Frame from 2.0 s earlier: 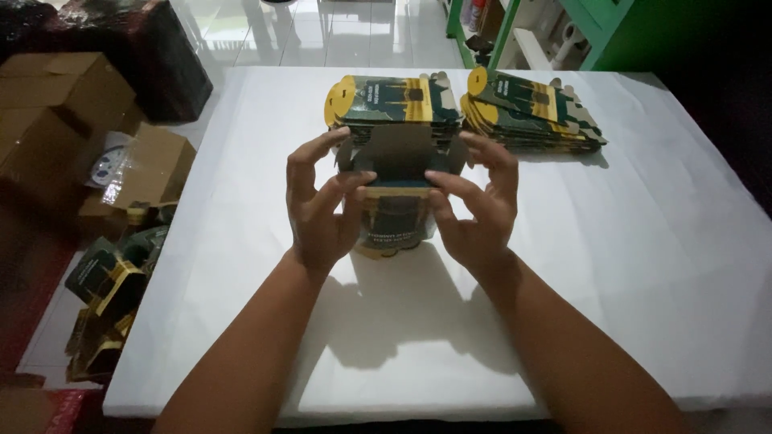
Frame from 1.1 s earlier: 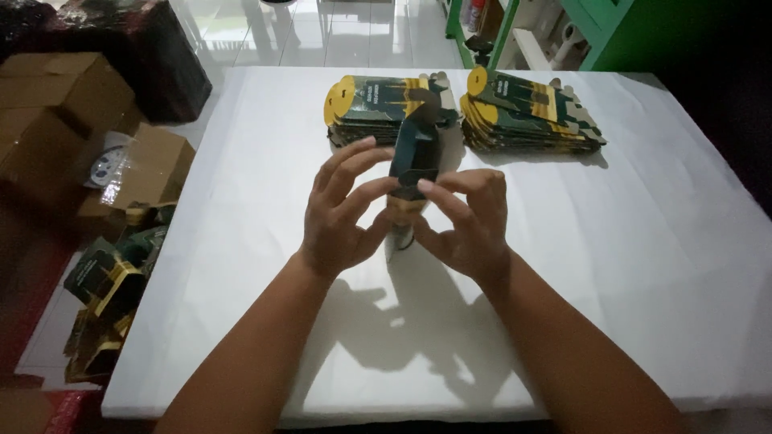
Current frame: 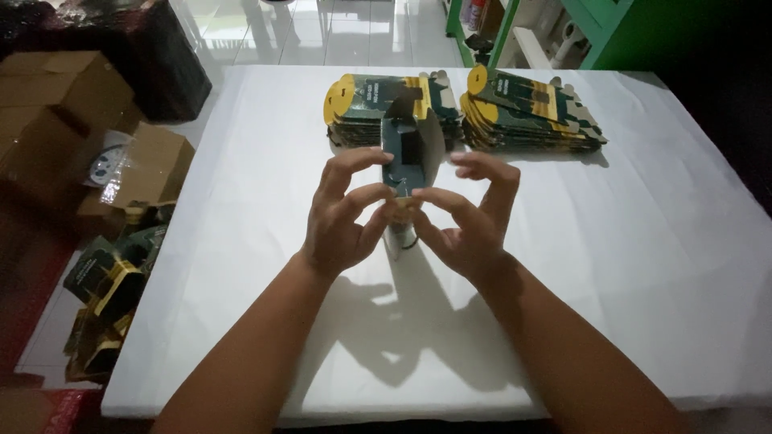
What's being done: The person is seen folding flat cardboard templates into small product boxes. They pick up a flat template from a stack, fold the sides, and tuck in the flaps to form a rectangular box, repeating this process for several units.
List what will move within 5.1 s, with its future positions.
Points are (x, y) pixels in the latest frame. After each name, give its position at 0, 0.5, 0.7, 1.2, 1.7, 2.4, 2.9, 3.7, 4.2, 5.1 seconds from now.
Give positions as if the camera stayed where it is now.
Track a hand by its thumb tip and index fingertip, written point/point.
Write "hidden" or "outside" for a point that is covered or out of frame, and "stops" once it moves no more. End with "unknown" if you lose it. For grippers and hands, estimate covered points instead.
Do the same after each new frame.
green and yellow cardboard product box: (408, 176) (408, 173) (391, 170) (422, 172) (402, 176) (402, 178) (394, 175) (419, 183) (410, 188) (412, 187)
left hand: (397, 203)/(395, 194) (379, 201)/(356, 157) (359, 178)/(319, 116) (408, 212)/(389, 182) (414, 224)/(414, 214) (406, 206)/(408, 206) (404, 206)/(395, 200) (404, 205)/(394, 178) (410, 213)/(376, 193) (401, 206)/(379, 206)
right hand: (406, 199)/(414, 192) (400, 212)/(431, 188) (426, 189)/(439, 169) (460, 164)/(453, 141) (417, 197)/(410, 187) (416, 201)/(420, 197) (418, 212)/(411, 196) (428, 196)/(432, 177) (415, 190)/(425, 195) (414, 193)/(428, 201)

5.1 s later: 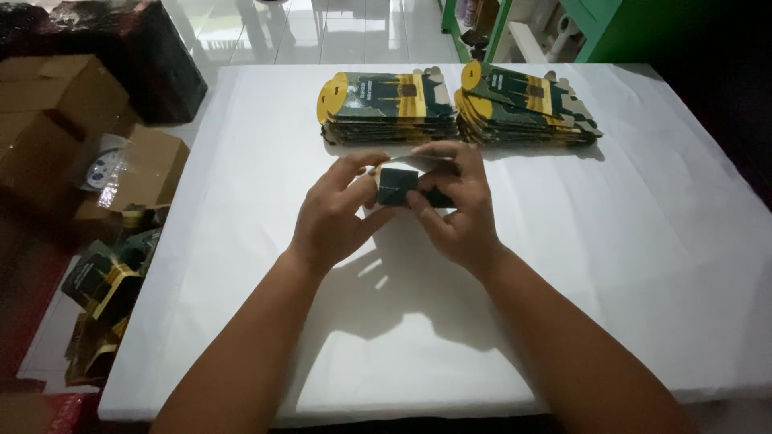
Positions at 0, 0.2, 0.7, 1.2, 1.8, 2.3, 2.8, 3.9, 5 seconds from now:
green and yellow cardboard product box: (405, 184) (405, 184) (396, 189) (385, 189) (375, 172) (382, 163) (383, 165) (401, 192) (400, 187)
left hand: (395, 204)/(373, 205) (408, 211)/(369, 205) (375, 185)/(384, 185) (401, 218)/(394, 197) (396, 190)/(379, 181) (370, 186)/(352, 155) (370, 182)/(352, 167) (410, 246)/(403, 190) (402, 237)/(401, 193)
right hand: (406, 191)/(421, 198) (405, 194)/(417, 191) (411, 201)/(397, 171) (399, 200)/(395, 177) (400, 201)/(398, 166) (413, 183)/(416, 159) (414, 177)/(425, 157) (454, 235)/(419, 164) (414, 189)/(425, 160)

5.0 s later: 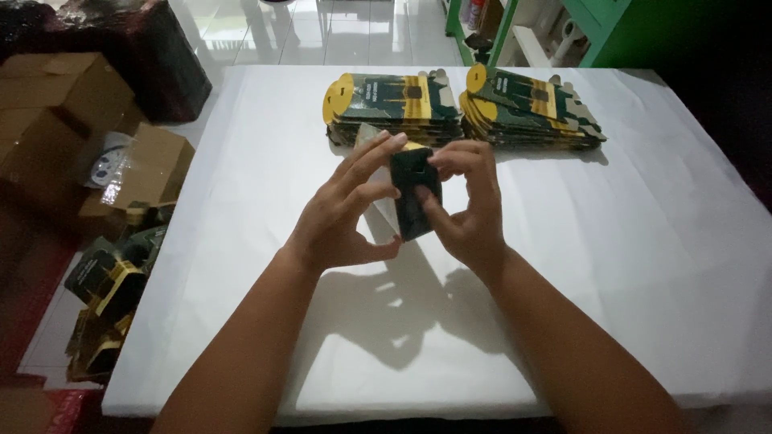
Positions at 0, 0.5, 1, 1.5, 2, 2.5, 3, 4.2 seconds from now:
green and yellow cardboard product box: (405, 188) (401, 179) (399, 165) (401, 187) (403, 190) (402, 139) (411, 140) (379, 176)
left hand: (406, 237)/(407, 194) (410, 224)/(403, 187) (415, 223)/(376, 151) (399, 214)/(378, 164) (398, 211)/(385, 176) (360, 173)/(322, 139) (391, 182)/(331, 122) (409, 212)/(350, 121)
right hand: (420, 190)/(431, 161) (415, 197)/(429, 153) (407, 203)/(440, 149) (410, 216)/(424, 149) (415, 214)/(427, 171) (439, 158)/(499, 118) (436, 154)/(469, 124) (441, 157)/(443, 164)

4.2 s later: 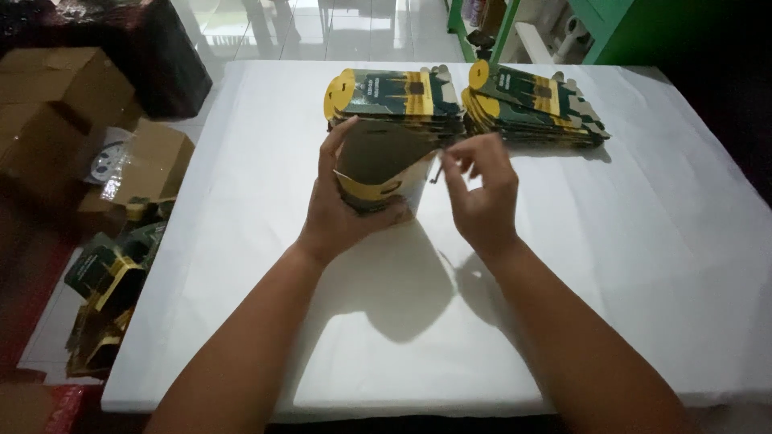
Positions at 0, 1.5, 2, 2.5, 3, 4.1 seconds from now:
green and yellow cardboard product box: (384, 172) (403, 183) (399, 182) (400, 181) (400, 180) (405, 189)
left hand: (414, 209)/(355, 116) (395, 194)/(400, 171) (384, 182)/(382, 159) (380, 171)/(372, 161) (379, 169)/(374, 158) (398, 184)/(398, 169)
right hand: (446, 153)/(447, 161) (444, 172)/(439, 162) (424, 184)/(424, 162) (429, 180)/(439, 153) (425, 179)/(435, 146) (400, 196)/(415, 165)

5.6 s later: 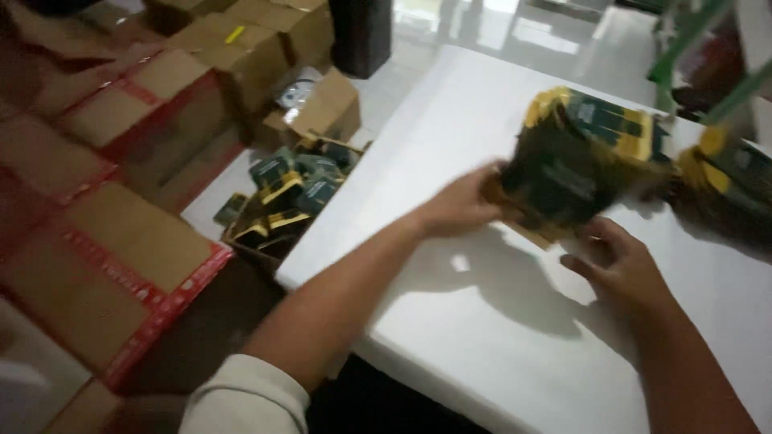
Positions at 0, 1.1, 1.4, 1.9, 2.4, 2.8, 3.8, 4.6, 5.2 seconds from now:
green and yellow cardboard product box: (564, 181) (335, 180) stops
green and yellow cardboard product box: (600, 118) (600, 118) (615, 131) (636, 138) (599, 191) (596, 203) (597, 217) stops
left hand: (519, 215)/(524, 173) (582, 208)/(575, 193) (572, 224)/(569, 208) (573, 207)/(570, 191) (608, 196)/(605, 166) (622, 211)/(619, 161) (627, 256)/(627, 182) (598, 202)/(614, 200) (617, 225)/(646, 211)
right hand: (562, 258)/(575, 236) (576, 239)/(579, 230) (630, 170)/(643, 141) (706, 127)/(696, 126) (658, 203)/(734, 176) (648, 216)/(640, 198) (647, 235)/(666, 201) (690, 236)/(677, 224) (629, 259)/(683, 222)

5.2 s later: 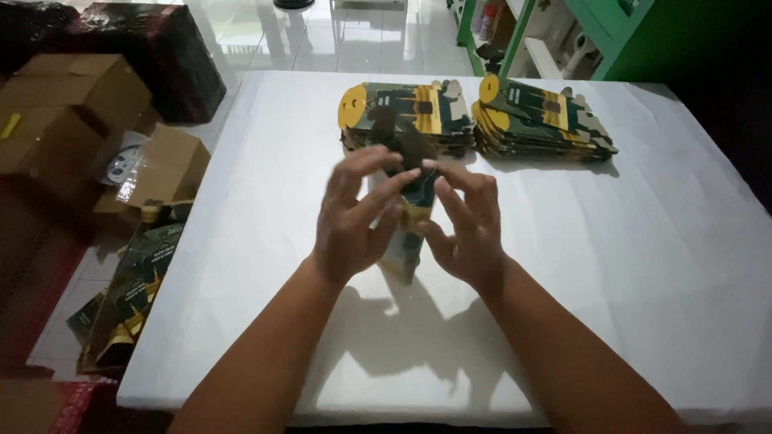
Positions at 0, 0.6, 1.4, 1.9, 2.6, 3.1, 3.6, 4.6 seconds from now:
green and yellow cardboard product box: (405, 195) (407, 196) (409, 193) (404, 187) (423, 173) (416, 173) (415, 176) (408, 168)
left hand: (402, 199)/(416, 179) (409, 226)/(401, 188) (410, 226)/(410, 203) (374, 190)/(331, 118) (412, 213)/(421, 183) (412, 205)/(411, 181) (406, 207)/(405, 193) (395, 187)/(368, 164)
right hand: (417, 228)/(429, 184) (423, 211)/(419, 199) (414, 213)/(426, 196) (402, 220)/(441, 182) (442, 178)/(434, 166) (423, 201)/(437, 178) (422, 201)/(425, 190) (432, 225)/(440, 179)

